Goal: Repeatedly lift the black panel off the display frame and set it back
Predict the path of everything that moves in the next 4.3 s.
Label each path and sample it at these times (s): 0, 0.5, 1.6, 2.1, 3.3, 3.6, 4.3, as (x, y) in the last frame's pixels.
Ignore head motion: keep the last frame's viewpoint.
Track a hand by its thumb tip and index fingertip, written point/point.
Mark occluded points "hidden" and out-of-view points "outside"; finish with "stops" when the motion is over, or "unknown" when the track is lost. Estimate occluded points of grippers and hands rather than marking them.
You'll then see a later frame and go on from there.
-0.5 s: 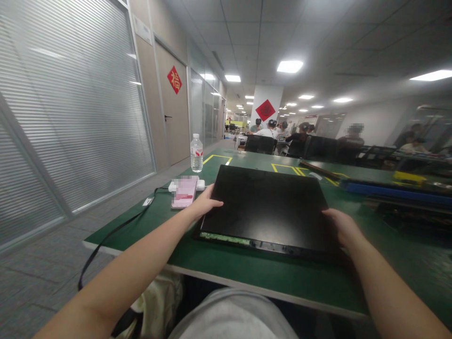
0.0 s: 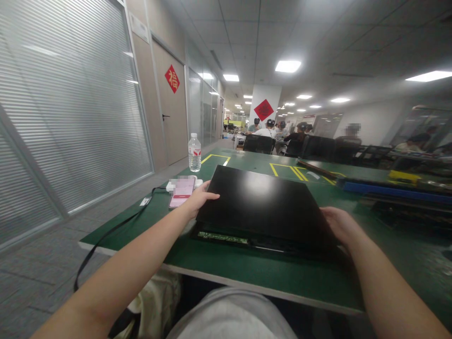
flat black rectangular panel: (263, 200) (258, 203) (258, 207) stops
left hand: (220, 199)/(219, 182) (215, 195)/(214, 186) (219, 200)/(213, 191) (223, 202)/(216, 193) (221, 204)/(219, 195) stops

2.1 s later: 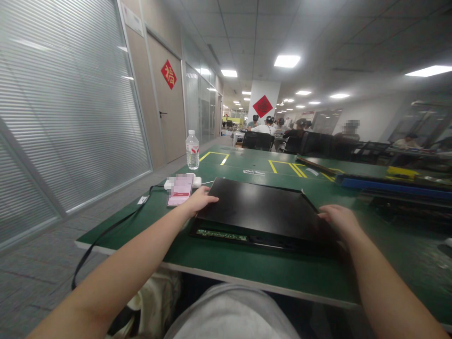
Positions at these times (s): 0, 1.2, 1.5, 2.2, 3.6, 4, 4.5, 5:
left hand: (222, 199)/(214, 190) (220, 201)/(218, 192) (221, 199)/(219, 193) (221, 201)/(219, 192) (222, 201)/(219, 191) (219, 199)/(217, 196) (217, 203)/(216, 202) (216, 203)/(215, 201)

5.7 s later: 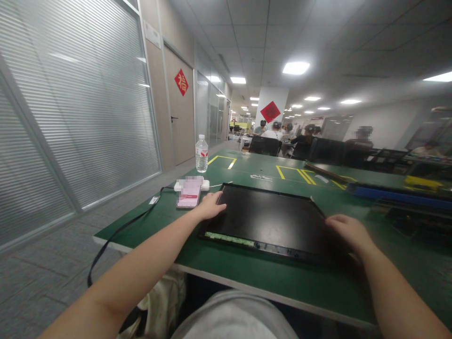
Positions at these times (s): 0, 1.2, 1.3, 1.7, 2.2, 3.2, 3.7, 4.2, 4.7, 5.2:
left hand: (224, 206)/(223, 194) (220, 235)/(238, 213) (220, 234)/(238, 213) (223, 230)/(235, 211) (219, 207)/(222, 205) (214, 206)/(223, 199) (221, 200)/(224, 187) (228, 197)/(223, 188) (227, 201)/(227, 192) (228, 201)/(227, 193)
right hand: (328, 221)/(326, 224) (318, 226)/(310, 222) (318, 226)/(311, 222) (326, 224)/(320, 220) (334, 234)/(322, 226) (335, 233)/(323, 225) (329, 231)/(323, 225) stops

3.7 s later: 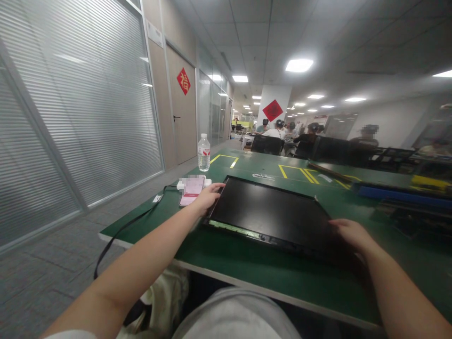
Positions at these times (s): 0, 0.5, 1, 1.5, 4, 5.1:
flat black rectangular panel: (272, 210) (272, 209) (272, 209) (271, 210) hidden (365, 213)
left hand: (223, 199)/(226, 186) (230, 196)/(225, 187) (229, 199)/(229, 191) (230, 200)/(229, 191) (233, 207)/(234, 199) (231, 215)/(234, 206)

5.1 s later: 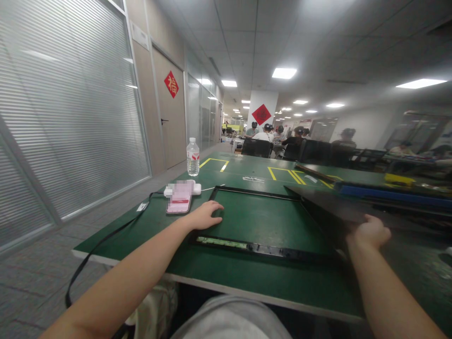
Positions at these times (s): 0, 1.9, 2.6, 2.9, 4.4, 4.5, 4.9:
flat black rectangular panel: (346, 211) (337, 207) (336, 207) (326, 197) (253, 196) (253, 196) (253, 200)
left hand: (221, 220)/(224, 210) (222, 221)/(224, 212) (222, 217)/(224, 210) (222, 206)/(224, 199) (206, 186)/(209, 182) (206, 187)/(211, 180) (208, 193)/(211, 184)
right hand: (360, 217)/(372, 218) (347, 226)/(350, 216) (346, 219)/(353, 214) (350, 212)/(357, 209) unknown

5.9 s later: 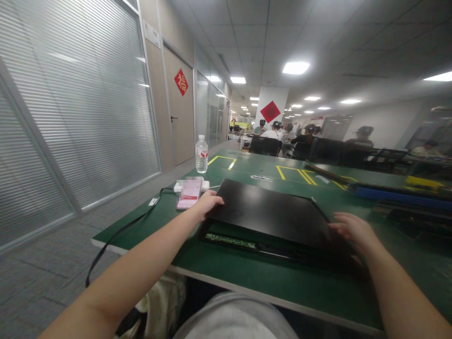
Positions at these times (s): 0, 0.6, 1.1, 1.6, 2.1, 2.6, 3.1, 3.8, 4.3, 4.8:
left hand: (224, 204)/(221, 196) (228, 205)/(223, 198) (227, 205)/(225, 198) (229, 207)/(226, 200) (231, 206)/(228, 199) (231, 205)/(228, 198) (231, 203)/(227, 195) (227, 208)/(225, 202) (227, 209)/(224, 207) (228, 211)/(224, 208)
right hand: (334, 218)/(333, 215) (335, 220)/(334, 216) (334, 221)/(330, 218) (336, 223)/(331, 220) (332, 224)/(327, 222) stops

